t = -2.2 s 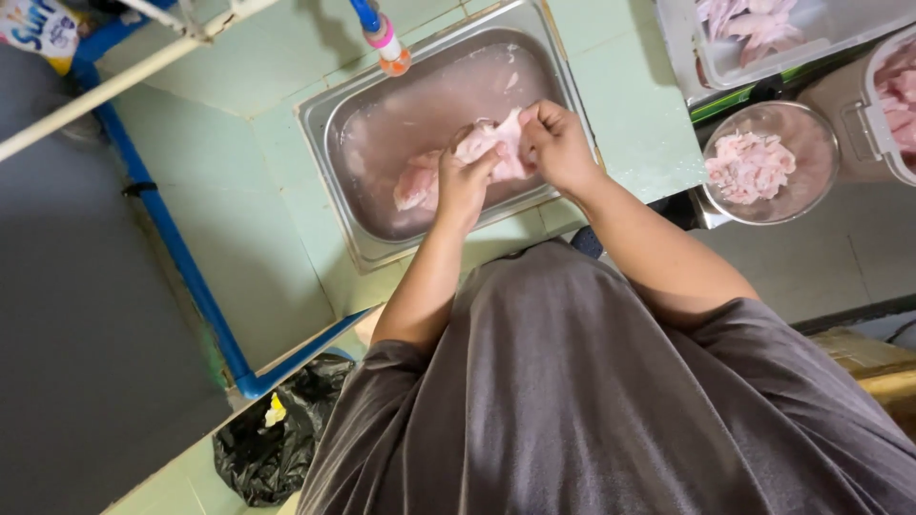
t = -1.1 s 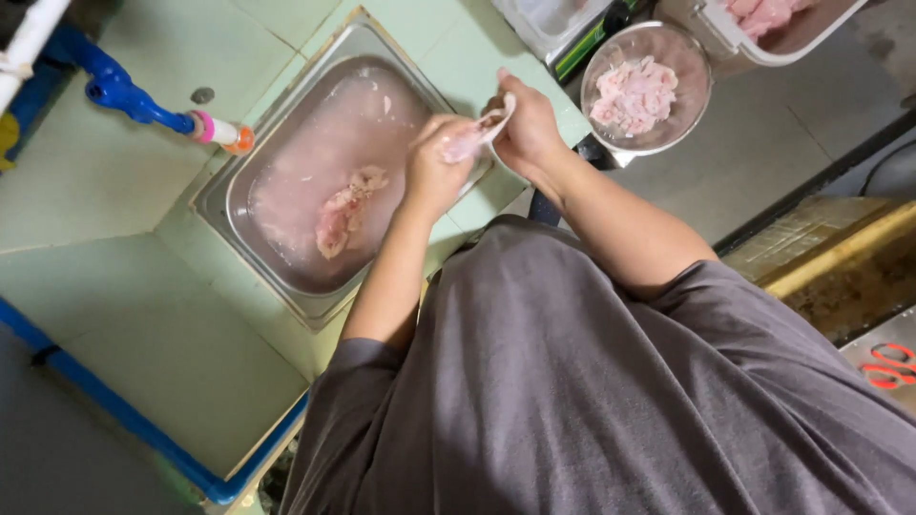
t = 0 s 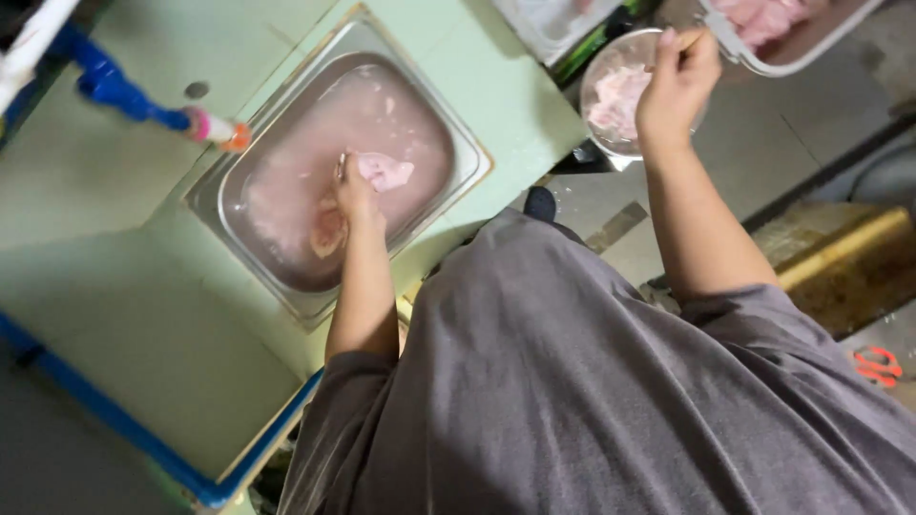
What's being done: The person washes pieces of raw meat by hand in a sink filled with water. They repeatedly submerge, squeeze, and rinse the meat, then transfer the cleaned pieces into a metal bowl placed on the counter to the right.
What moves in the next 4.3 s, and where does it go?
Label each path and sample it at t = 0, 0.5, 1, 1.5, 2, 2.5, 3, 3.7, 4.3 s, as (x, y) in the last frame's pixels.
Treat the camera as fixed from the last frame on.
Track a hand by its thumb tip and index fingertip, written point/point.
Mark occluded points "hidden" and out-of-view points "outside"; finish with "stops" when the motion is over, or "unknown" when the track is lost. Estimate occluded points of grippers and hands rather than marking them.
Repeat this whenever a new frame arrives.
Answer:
pale pink raw chicken piece: (381, 172) (609, 82) hidden hidden hidden hidden hidden hidden hidden
large raw chicken piece with skin: (328, 229) (328, 229) (356, 189) (351, 177) (317, 182) (340, 196) (343, 182) (338, 181) (330, 186)
left hand: (350, 155)/(351, 154) (566, 69)/(554, 45) (375, 217)/(319, 184) (381, 202)/(330, 195) (338, 184)/(321, 176) (298, 201)/(300, 181) (357, 214)/(317, 173) (350, 205)/(297, 173) (345, 208)/(293, 176)
right hand: (676, 29)/(671, 61) (607, 94)/(602, 96) (690, 49)/(670, 48) (481, 131)/(475, 127) (337, 237)/(329, 168) (363, 211)/(340, 191) (364, 193)/(334, 151) (367, 200)/(352, 194) (345, 201)/(326, 178)

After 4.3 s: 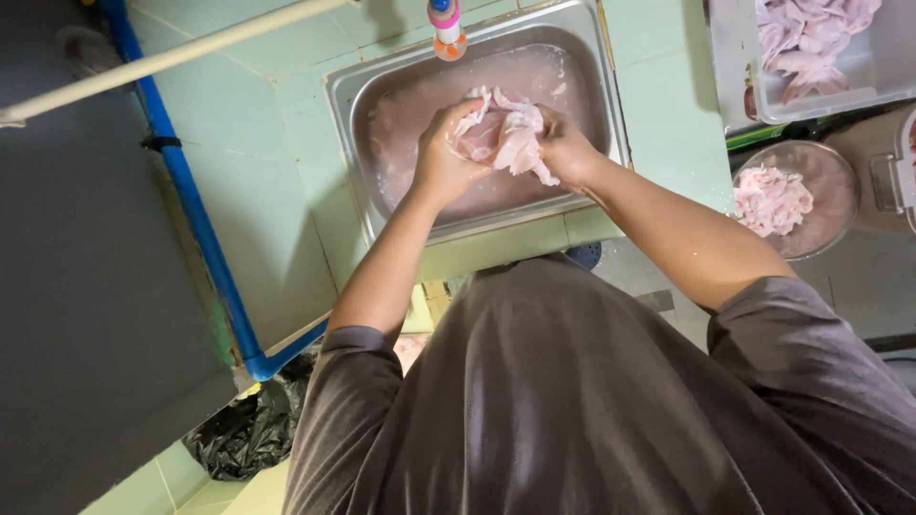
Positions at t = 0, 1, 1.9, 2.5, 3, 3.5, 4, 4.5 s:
large raw chicken piece with skin: (504, 133) (495, 138) (501, 165) (495, 170) (498, 172) (482, 178) (481, 185) (482, 191)
left hand: (504, 160)/(482, 105) (500, 164)/(468, 119) (505, 193)/(483, 135) (498, 185)/(482, 156) (491, 163)/(486, 153) (473, 177)/(472, 160) (473, 192)/(472, 171) (471, 200)/(474, 174)
right hand: (511, 154)/(502, 123) (513, 155)/(522, 130) (508, 170)/(506, 160) (505, 179)/(508, 174) (506, 189)/(516, 181) (497, 190)/(500, 186) (502, 201)/(504, 198) (508, 179)/(507, 191)

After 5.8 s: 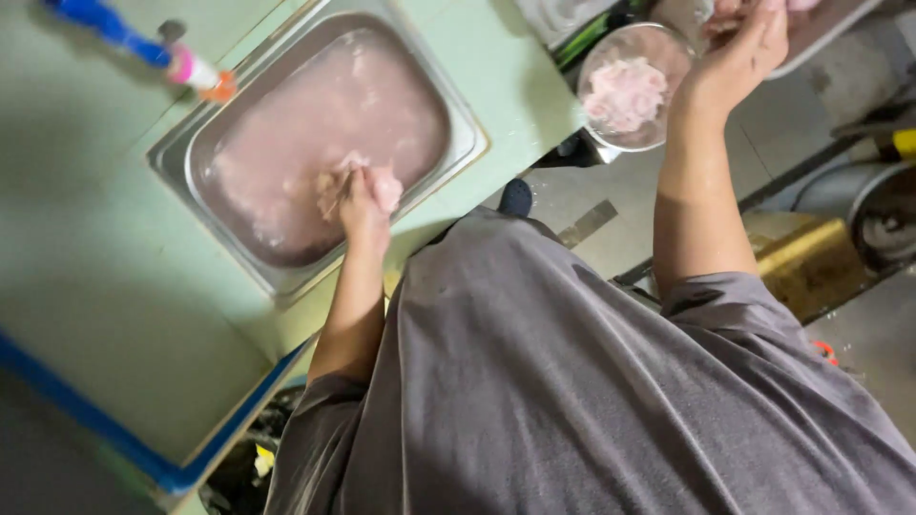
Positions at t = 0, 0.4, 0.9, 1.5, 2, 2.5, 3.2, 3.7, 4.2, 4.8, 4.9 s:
large raw chicken piece with skin: (348, 187) (352, 185) (352, 185) (340, 188) (322, 195) (327, 191) (343, 176) (335, 152) (311, 189) (333, 175) (342, 171)
small pink raw chicken piece: (384, 187) (440, 140) (734, 15) hidden hidden hidden hidden hidden hidden hidden hidden
left hand: (356, 169)/(361, 165) (426, 124)/(433, 123) (556, 93)/(558, 63) (377, 196)/(336, 175) (369, 188)/(346, 177) (338, 160)/(345, 176) (377, 182)/(378, 172) (366, 165)/(319, 174) (351, 165)/(330, 150) (386, 185)/(370, 163) (386, 181)/(372, 159)
right hand: (758, 7)/(713, 25) (644, 99)/(645, 94) outside (534, 78)/(535, 83) (367, 178)/(367, 139) (367, 181)/(367, 164) (388, 164)/(381, 135) (374, 120)/(374, 111) (356, 164)/(335, 132) (388, 182)/(364, 147) (388, 179)/(365, 146)

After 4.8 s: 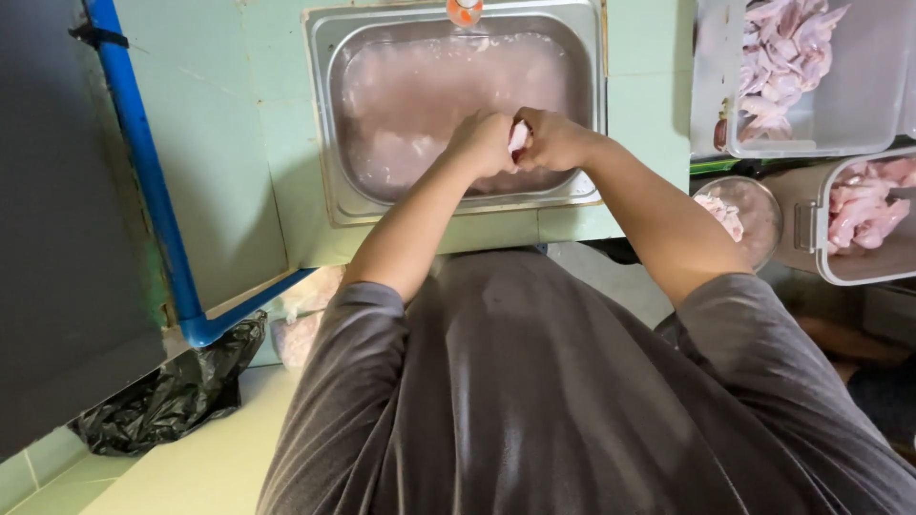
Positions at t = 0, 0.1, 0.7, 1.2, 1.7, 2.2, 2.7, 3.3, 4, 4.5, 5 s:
large raw chicken piece with skin: (518, 139) (515, 140) (491, 155) (498, 151) (500, 143) (530, 142) (541, 134) (551, 132) (612, 155) (483, 94) (510, 127)
left hand: (517, 174)/(514, 147) (511, 170)/(510, 144) (477, 162)/(472, 148) (494, 173)/(487, 169) (500, 164)/(496, 158) (515, 153)/(521, 143) (530, 115)/(517, 101) (520, 95)/(530, 98) (584, 139)/(596, 127) (443, 64)/(452, 58) (477, 122)/(479, 119)
right hand: (516, 172)/(512, 130) (510, 168)/(507, 129) (488, 161)/(485, 128) (491, 158)/(489, 132) (491, 148)/(489, 116) (519, 143)/(516, 142) (552, 93)/(546, 116) (597, 86)/(598, 99) (631, 80)/(615, 100) (751, 117)/(745, 128) (823, 211)/(830, 214)

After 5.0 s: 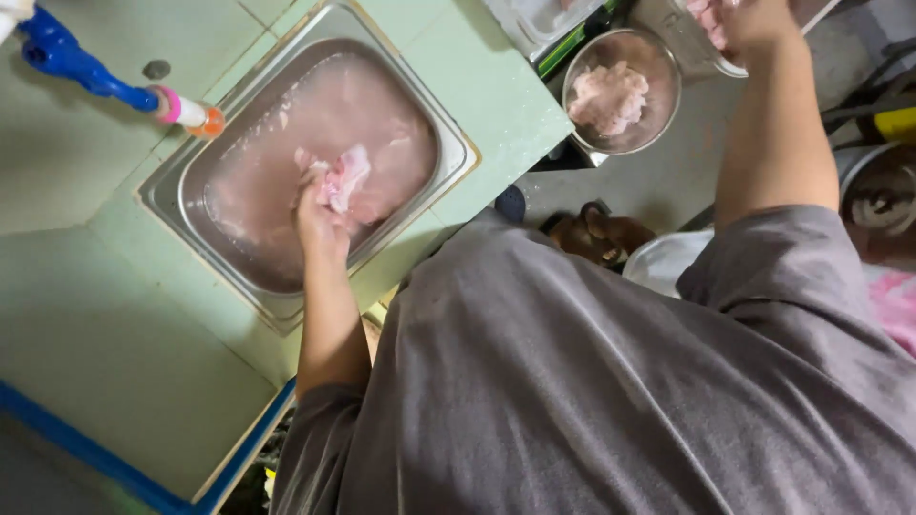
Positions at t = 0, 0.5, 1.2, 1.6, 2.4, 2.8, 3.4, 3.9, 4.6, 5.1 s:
large raw chicken piece with skin: (336, 177) (380, 151) (354, 185) (373, 192) (372, 195) (356, 190) (366, 183) (389, 192) (454, 166) (519, 143)
left hand: (324, 181)/(324, 177) (377, 169)/(346, 129) (340, 162)/(358, 171) (364, 176)/(379, 181) (346, 170)/(369, 183) (379, 205)/(349, 168) (383, 205)/(362, 171) (388, 214)/(383, 175) (440, 120)/(419, 101) unknown
right hand: (706, 13)/(714, 12) (407, 154)/(396, 145) (364, 217)/(327, 164) (381, 219)/(348, 169) (393, 209)/(351, 173) (384, 205)/(359, 178) (387, 204)/(392, 192) (402, 178)/(406, 180) (459, 164)/(450, 152) (511, 136)/(509, 126)

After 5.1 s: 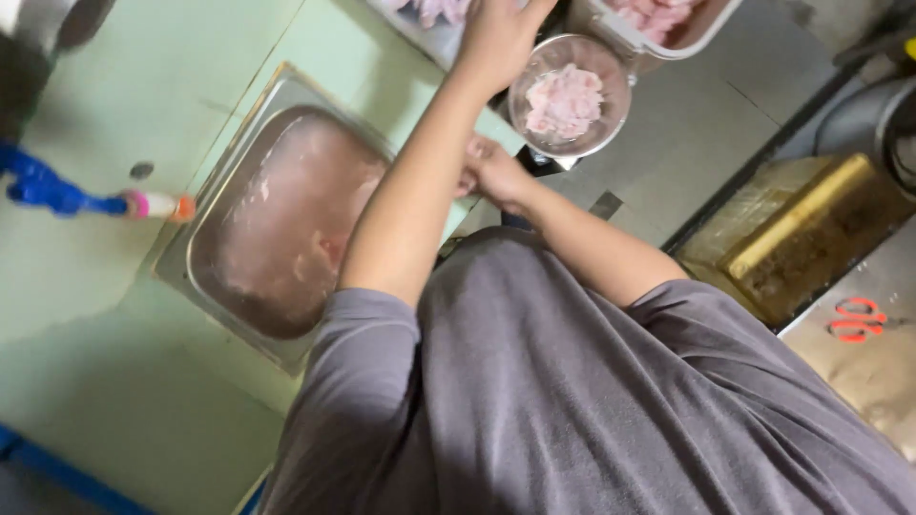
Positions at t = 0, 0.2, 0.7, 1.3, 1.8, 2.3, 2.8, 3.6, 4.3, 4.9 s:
large raw chicken piece with skin: (469, 169) (442, 150) (320, 206) (316, 212) (324, 198) (336, 189) (319, 208) (492, 42) hidden hidden
right hand: (459, 163)/(456, 155) (447, 126)/(443, 133) (334, 198)/(320, 185) (322, 215)/(326, 210) (319, 181)/(330, 200) (319, 179)/(338, 199) (401, 89)/(407, 105) (574, 110)/(567, 118) (548, 125)/(541, 124) (438, 155)/(437, 156)

